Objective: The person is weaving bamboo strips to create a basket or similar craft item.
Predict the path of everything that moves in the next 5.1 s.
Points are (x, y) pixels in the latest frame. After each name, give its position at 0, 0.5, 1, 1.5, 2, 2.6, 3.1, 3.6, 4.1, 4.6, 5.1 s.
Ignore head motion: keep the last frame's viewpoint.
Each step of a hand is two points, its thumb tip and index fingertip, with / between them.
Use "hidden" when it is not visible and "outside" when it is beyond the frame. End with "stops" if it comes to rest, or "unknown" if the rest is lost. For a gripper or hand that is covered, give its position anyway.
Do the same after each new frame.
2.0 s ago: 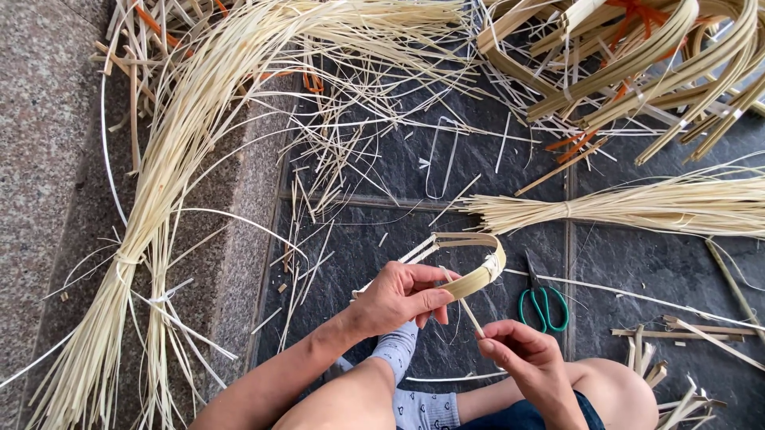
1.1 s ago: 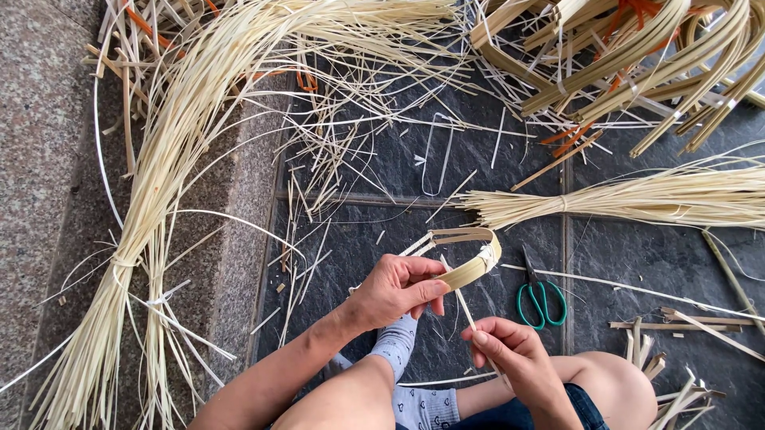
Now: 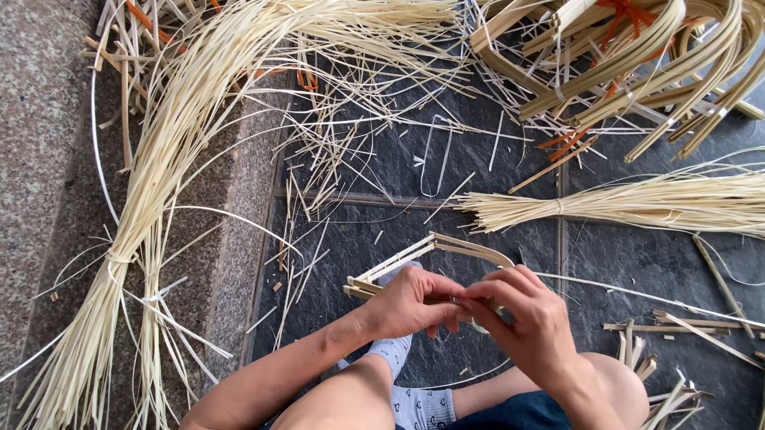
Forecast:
bent bamboo frame: (440, 257) (445, 267) (455, 265) (451, 271) (426, 271) (447, 293) (456, 269) (452, 273) (421, 272) (430, 287) (449, 289)
thin bamboo binding strip: (480, 331) (478, 329) (466, 319) (484, 364) (450, 331) (451, 299) (444, 326) (454, 367) (464, 308) (458, 305) (482, 258)
left hand: (465, 312)/(474, 310) (458, 299)/(473, 301) (449, 275)/(454, 278) (453, 287)/(457, 289) (456, 325)/(467, 320) (454, 327)/(460, 321) (450, 277)/(452, 283) (460, 285)/(461, 292) (459, 312)/(467, 316) (450, 325)/(458, 316) (460, 310)/(461, 311)
right hand: (470, 307)/(469, 290) (479, 323)/(469, 308) (483, 318)/(474, 308) (455, 338)/(462, 324) (462, 294)/(464, 288) (461, 250)/(464, 266) (512, 245)/(524, 220) (451, 331)/(456, 318) (464, 291)/(469, 282) (465, 289)/(471, 301) (517, 178)/(524, 222)

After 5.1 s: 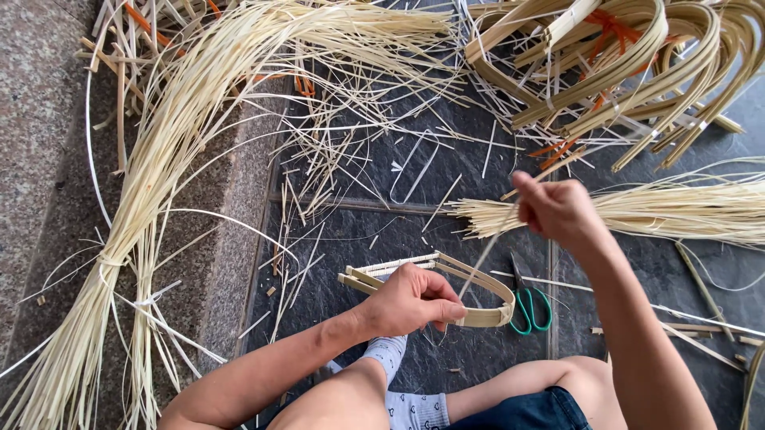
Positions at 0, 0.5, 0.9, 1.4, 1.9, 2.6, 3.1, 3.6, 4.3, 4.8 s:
bent bamboo frame: (448, 290) (454, 271) (426, 274) (437, 288) (467, 282) (469, 261) (472, 260) (472, 267) (432, 272) (436, 285)
thin bamboo binding strip: (480, 260) (448, 341) (452, 298) (473, 308) (475, 258) (512, 323) (586, 292) (484, 247) (454, 324) (435, 317)
left hand: (459, 311)/(460, 312) (463, 279)/(457, 290) (463, 312)/(473, 311) (464, 328)/(479, 305) (469, 289)/(473, 290) (465, 261)/(467, 268) (468, 260)/(465, 272) (476, 266)/(476, 276) (473, 312)/(490, 313) (470, 330)/(471, 307)
right hand: (515, 183)/(520, 225) (458, 315)/(454, 308) (471, 282)/(475, 278) (478, 290)/(479, 297) (488, 228)/(487, 221) (515, 264)/(526, 243) (645, 246)/(691, 225) (476, 297)/(471, 296) (480, 286)/(486, 287) (483, 288)/(486, 298)

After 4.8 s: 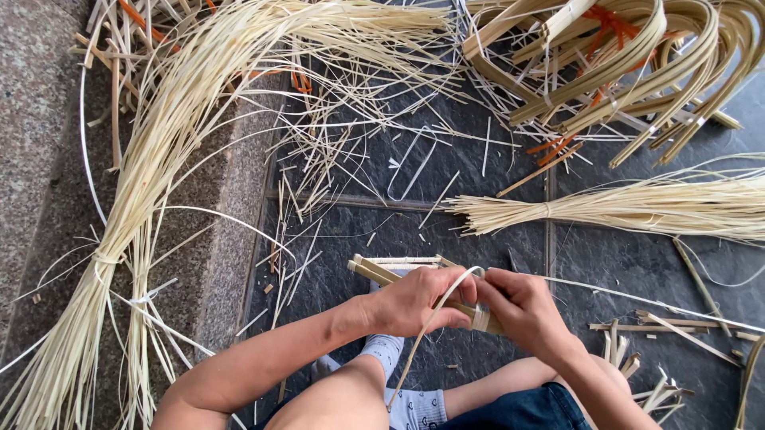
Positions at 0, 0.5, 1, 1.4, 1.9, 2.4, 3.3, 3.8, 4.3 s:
bent bamboo frame: (430, 284) (443, 288) (531, 257) (510, 299) (460, 247) (477, 246) (474, 248) stops
thin bamboo binding strip: (430, 317) (523, 303) (534, 326) (517, 365) (468, 285) (553, 248) (431, 268) (437, 280) (436, 253)
left hand: (465, 329)/(466, 306) (465, 349)/(471, 338) (461, 337)/(467, 334) (462, 305)/(474, 297) (447, 259)/(454, 255) (440, 265)/(450, 255) (434, 271)/(445, 264) stops
right hand: (478, 286)/(481, 296) (515, 260)/(505, 285) (489, 313)/(467, 296) (490, 289)/(495, 278) (469, 257)/(461, 251) (610, 239)/(621, 244) (469, 266)/(463, 253) (469, 268)/(463, 255) (459, 276)/(457, 264)

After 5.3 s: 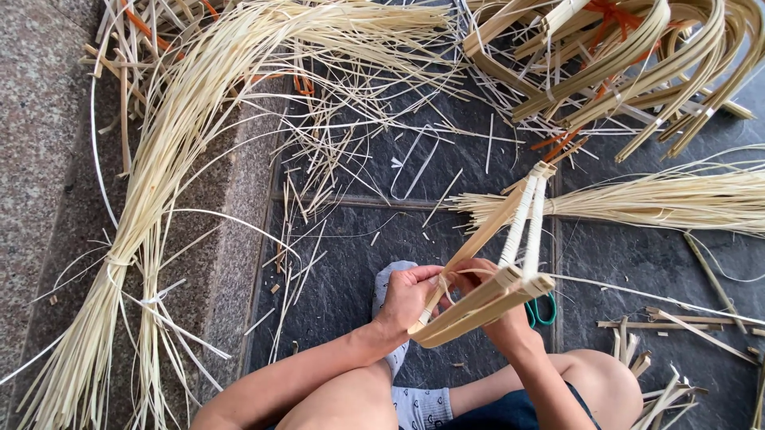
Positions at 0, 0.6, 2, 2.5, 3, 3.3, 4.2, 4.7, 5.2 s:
bent bamboo frame: (490, 263) (491, 266) (509, 280) (531, 238) (521, 244) (473, 242) (456, 205) (400, 168) (417, 169)
thin bamboo binding strip: (460, 275) (464, 300) (447, 308) (440, 318) (431, 330) (464, 299) (466, 326) (471, 288) (477, 293)
green-handled scissors: (538, 306) (538, 306) (538, 306) (538, 306) (538, 306) (538, 306) (538, 306) (532, 298) (480, 348)
left hand: (439, 276)/(453, 272) (436, 278)/(450, 272) (442, 276)/(452, 272) (440, 225)/(449, 217) (433, 219)/(436, 200) (458, 275)/(470, 247) (452, 287)/(453, 283) (410, 247)/(414, 220) (428, 270)/(435, 248)
right hand: (453, 281)/(452, 272) (448, 284)/(448, 279) (445, 381)/(438, 362) unknown

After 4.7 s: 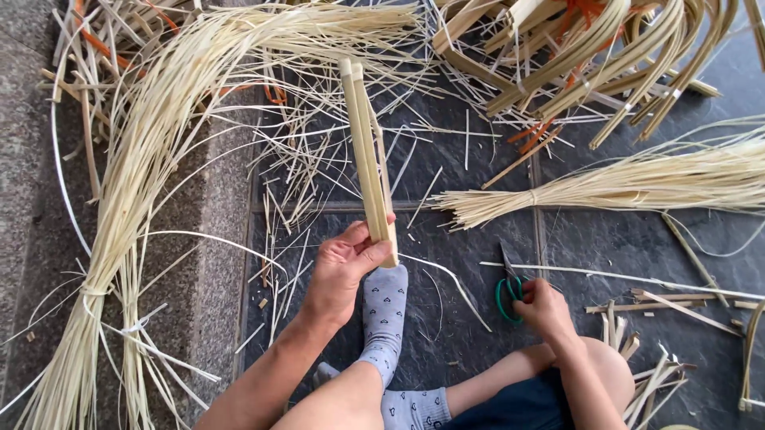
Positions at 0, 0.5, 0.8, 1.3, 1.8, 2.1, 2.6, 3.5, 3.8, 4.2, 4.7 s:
bent bamboo frame: (371, 167) (387, 167) (407, 173) (358, 202) (350, 199) (354, 212) (426, 274) (414, 283) (416, 279) (437, 277) (407, 280)
thin bamboo binding strip: (454, 281) (461, 285) (470, 289) (469, 252) (430, 217) (419, 222) (443, 299) (460, 342) (461, 333) (442, 324) (436, 348)
green-handled scissors: (512, 287) (450, 345) (438, 327) (508, 289) (539, 274) stops
left hand: (386, 246)/(389, 219) (407, 268)/(412, 245) (418, 276)/(424, 257) (367, 228)/(378, 207) (372, 245)/(382, 218) (370, 247)/(384, 233) (413, 298)/(411, 264) (438, 314)/(452, 301) (434, 302)/(449, 294) (423, 284)/(427, 285) (429, 315)/(437, 304)
right hand: (517, 302)/(528, 287) (447, 350)/(431, 339) (422, 332)/(427, 327) (501, 290)/(517, 280) (431, 228)/(434, 220) (424, 231)/(429, 228) (461, 320)/(458, 310) (447, 308)/(445, 293) (452, 314)/(442, 298) (469, 321)/(457, 308) (458, 317)/(457, 293)

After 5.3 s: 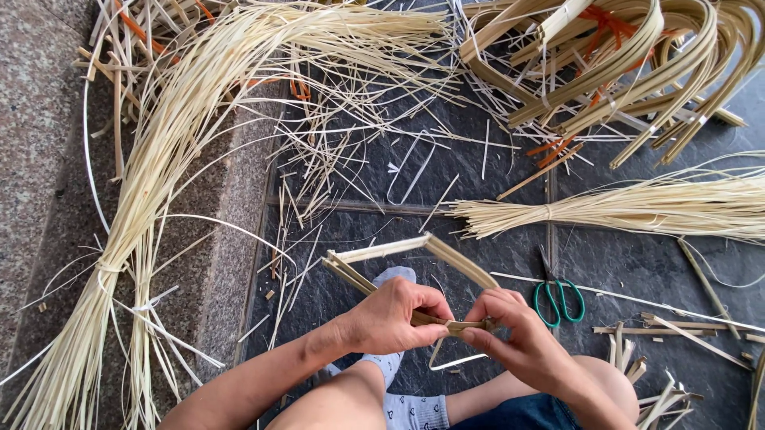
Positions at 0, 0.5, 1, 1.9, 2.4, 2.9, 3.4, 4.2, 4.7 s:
bent bamboo frame: (418, 284) (420, 274) (427, 277) (418, 293) (429, 294) (447, 271) (427, 276) (426, 295) (441, 271)
thin bamboo binding strip: (438, 362) (441, 360) (444, 349) (482, 356) (457, 258) (456, 297) (524, 350) (441, 249) (456, 279)
left hand: (444, 334)/(447, 327) (442, 340)/(446, 336) (441, 305)/(442, 302) (452, 335)/(461, 328) (456, 337)/(462, 325) (457, 288)/(456, 288) (462, 305)/(467, 303) (454, 335)/(460, 321) (460, 287)/(456, 295)
right hand: (463, 339)/(471, 332) (458, 349)/(470, 344) (469, 321)/(473, 292) (463, 302)/(474, 304) (459, 304)/(459, 315) (454, 311)/(451, 308) (477, 296)/(483, 292) (454, 304)/(455, 317) (456, 312)/(452, 308)

